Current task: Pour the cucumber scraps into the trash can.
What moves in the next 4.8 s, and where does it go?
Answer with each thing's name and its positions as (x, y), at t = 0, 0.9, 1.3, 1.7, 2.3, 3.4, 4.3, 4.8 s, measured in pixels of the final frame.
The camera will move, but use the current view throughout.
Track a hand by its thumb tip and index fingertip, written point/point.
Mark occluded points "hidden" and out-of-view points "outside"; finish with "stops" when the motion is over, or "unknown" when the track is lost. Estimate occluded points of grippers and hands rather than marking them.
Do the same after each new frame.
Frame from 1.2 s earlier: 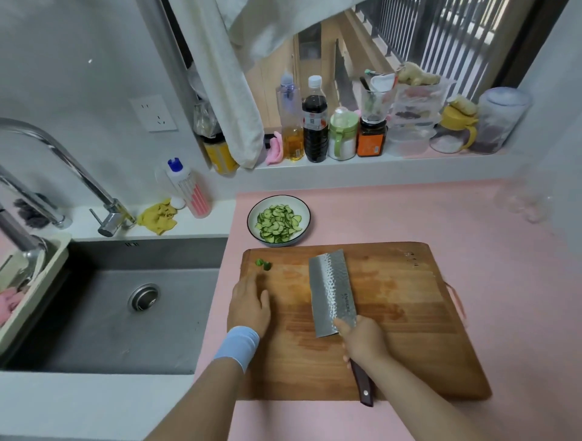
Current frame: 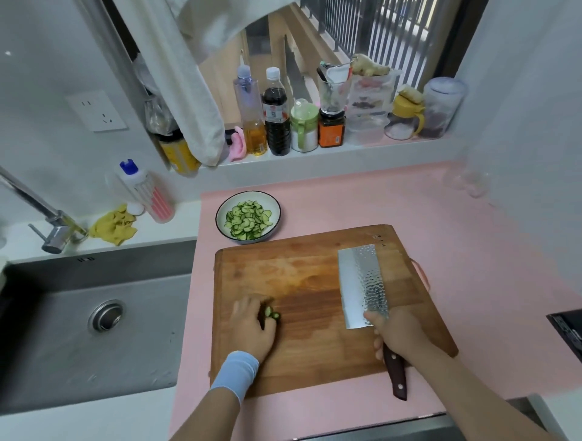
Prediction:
cleaver with dark wooden handle: (368, 303) (279, 323) (324, 337) outside outside outside outside outside
cucumber end scraps: (272, 314) (299, 311) (313, 310) (525, 398) hidden hidden hidden hidden
left hand: (268, 316)/(271, 302) (265, 315)/(250, 283) (247, 279)/(246, 260) (493, 376)/(494, 339) outside outside outside outside
right hand: (365, 315)/(378, 335) (280, 338)/(284, 350) (327, 347)/(332, 369) outside outside outside outside outside

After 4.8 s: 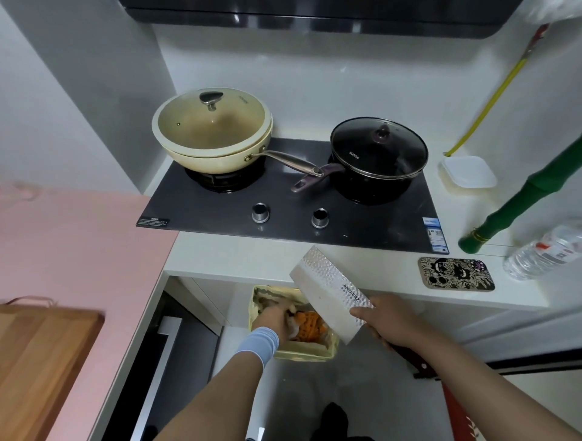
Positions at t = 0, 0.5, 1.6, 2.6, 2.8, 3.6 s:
cleaver with dark wooden handle: (341, 301) (331, 298) (321, 328) (185, 302) (67, 334) outside
left hand: (287, 328)/(287, 326) (265, 308)/(282, 298) (280, 328)/(278, 305) (134, 333)/(125, 335) (4, 394)/outside outside
right hand: (352, 309)/(367, 322) (344, 306)/(353, 319) (355, 333)/(330, 324) (203, 304)/(189, 277) (101, 327)/(82, 322) outside

